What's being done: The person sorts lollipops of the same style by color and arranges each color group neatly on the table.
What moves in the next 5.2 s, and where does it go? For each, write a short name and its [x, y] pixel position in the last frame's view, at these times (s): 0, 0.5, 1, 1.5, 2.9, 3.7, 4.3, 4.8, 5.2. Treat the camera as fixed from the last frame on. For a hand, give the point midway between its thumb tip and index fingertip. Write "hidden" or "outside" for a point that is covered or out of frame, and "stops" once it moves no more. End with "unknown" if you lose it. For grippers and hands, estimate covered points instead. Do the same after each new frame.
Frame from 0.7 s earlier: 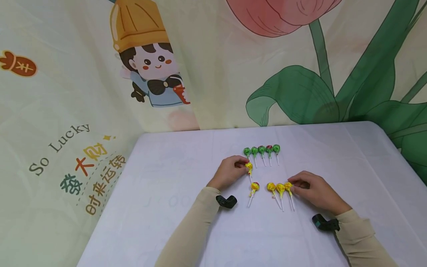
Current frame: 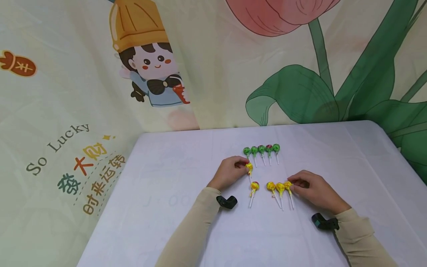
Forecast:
left hand: [238, 165] [238, 167] [238, 167] [236, 165] [239, 174] [243, 180] [244, 183] stops

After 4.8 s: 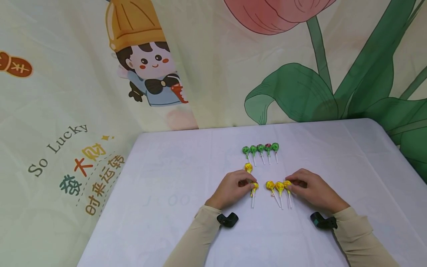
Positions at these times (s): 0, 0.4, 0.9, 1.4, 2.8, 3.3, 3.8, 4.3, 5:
yellow lollipop: [288, 188] [288, 187] [290, 185] [291, 178] [274, 164] [267, 164] [261, 166] [259, 169] [257, 169]
right hand: [273, 183] [273, 183] [276, 180] [276, 173] [259, 160] [255, 160] [249, 162] [247, 165] [246, 166]

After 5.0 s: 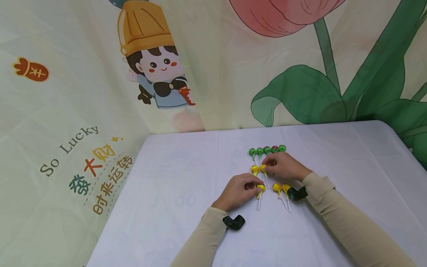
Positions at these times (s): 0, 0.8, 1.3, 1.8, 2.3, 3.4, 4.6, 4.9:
right hand: [252, 167] [251, 168] [254, 167] [262, 165] [268, 169] [276, 181] stops

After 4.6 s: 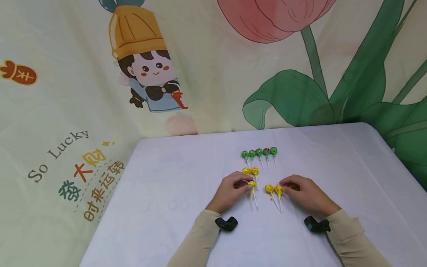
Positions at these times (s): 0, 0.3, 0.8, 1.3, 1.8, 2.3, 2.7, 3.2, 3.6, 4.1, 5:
yellow lollipop: [252, 188] [252, 185] [252, 182] [255, 177] [257, 171] [259, 165] [261, 164] [264, 164] [264, 165] [263, 167] [264, 170]
left hand: [241, 182] [241, 180] [241, 176] [244, 172] [246, 166] [248, 161] [250, 161] [253, 160] [254, 161] [254, 163] [254, 166]

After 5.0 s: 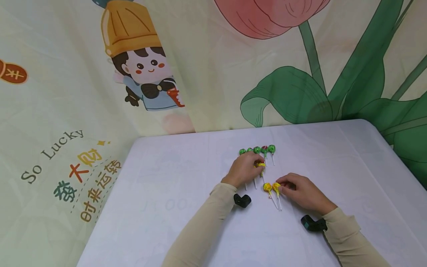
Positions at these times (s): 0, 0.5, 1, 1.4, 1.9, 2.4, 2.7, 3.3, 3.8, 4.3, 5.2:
left hand: [252, 164] [252, 165] [251, 165] [251, 165] [248, 164] [250, 175] [252, 181] [253, 186] [255, 188] stops

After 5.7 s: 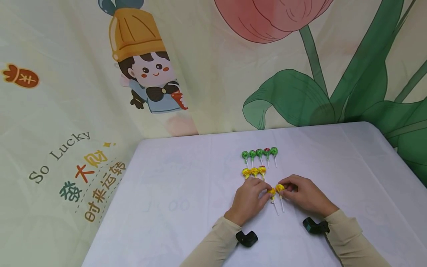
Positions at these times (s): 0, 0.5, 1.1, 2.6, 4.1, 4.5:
yellow lollipop: [280, 191] [281, 188] [281, 184] [273, 166] [270, 169] [270, 170]
right hand: [267, 187] [269, 185] [268, 179] [261, 163] [258, 166] [258, 166]

